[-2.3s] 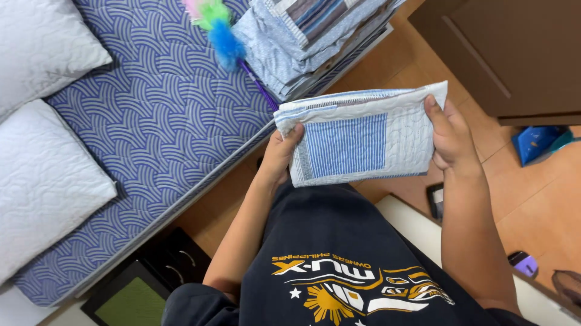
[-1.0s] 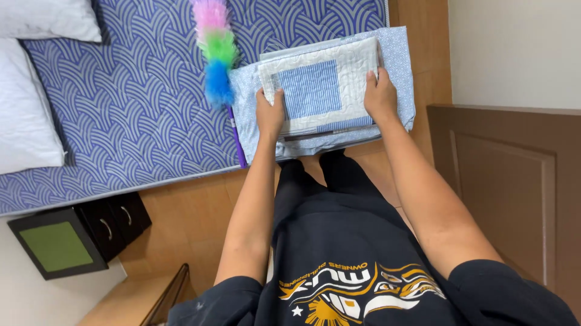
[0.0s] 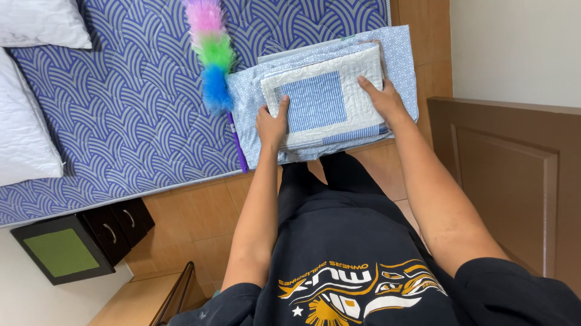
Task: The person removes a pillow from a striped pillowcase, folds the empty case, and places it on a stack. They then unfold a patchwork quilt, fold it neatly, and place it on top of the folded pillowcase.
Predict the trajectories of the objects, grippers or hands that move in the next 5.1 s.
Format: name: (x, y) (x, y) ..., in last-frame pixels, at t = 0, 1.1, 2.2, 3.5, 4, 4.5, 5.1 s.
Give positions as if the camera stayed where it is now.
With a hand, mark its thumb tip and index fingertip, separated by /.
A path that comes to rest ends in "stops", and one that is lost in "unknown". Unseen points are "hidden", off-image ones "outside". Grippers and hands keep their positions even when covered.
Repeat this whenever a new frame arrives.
folded white and blue patchwork quilted cloth: (324, 98) (318, 109) (317, 92) (308, 127) (311, 149) (310, 143) (332, 147)
stack of folded light blue linens: (322, 98) (322, 98) (322, 98) (322, 98) (303, 150) (307, 143) (322, 148)
left hand: (287, 100)/(266, 107) (283, 105)/(267, 110) (309, 87)/(296, 68) (268, 167)/(256, 171) (311, 193)/(318, 189) (334, 176)/(330, 175) (327, 202)/(334, 196)
right hand: (361, 78)/(375, 76) (348, 91)/(370, 85) (314, 90)/(318, 67) (323, 112)/(327, 87) (344, 108)/(349, 97) (346, 105)/(360, 104) (335, 97)/(339, 96)

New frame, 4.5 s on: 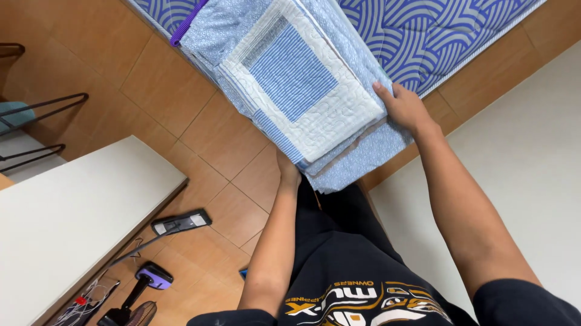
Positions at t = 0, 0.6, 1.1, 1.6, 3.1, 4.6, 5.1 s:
folded white and blue patchwork quilted cloth: (301, 83) (316, 107) (330, 105) (345, 105) (335, 71) (303, 133) (206, 153)
stack of folded light blue linens: (298, 80) (309, 99) (324, 101) (335, 100) (332, 54) (315, 110) (247, 126)
left hand: (290, 137)/(286, 130) (261, 147)/(272, 149) (267, 123)/(286, 110) (283, 130)/(302, 119) outside/(209, 1) (172, 103)/(181, 77) (110, 179)/(123, 160)
right hand: (375, 87)/(384, 97) (374, 66)/(376, 66) (374, 62)/(373, 71) (381, 71)/(375, 75) (452, 96)/(419, 89) (402, 138)/(407, 123) (295, 133)/(304, 115)

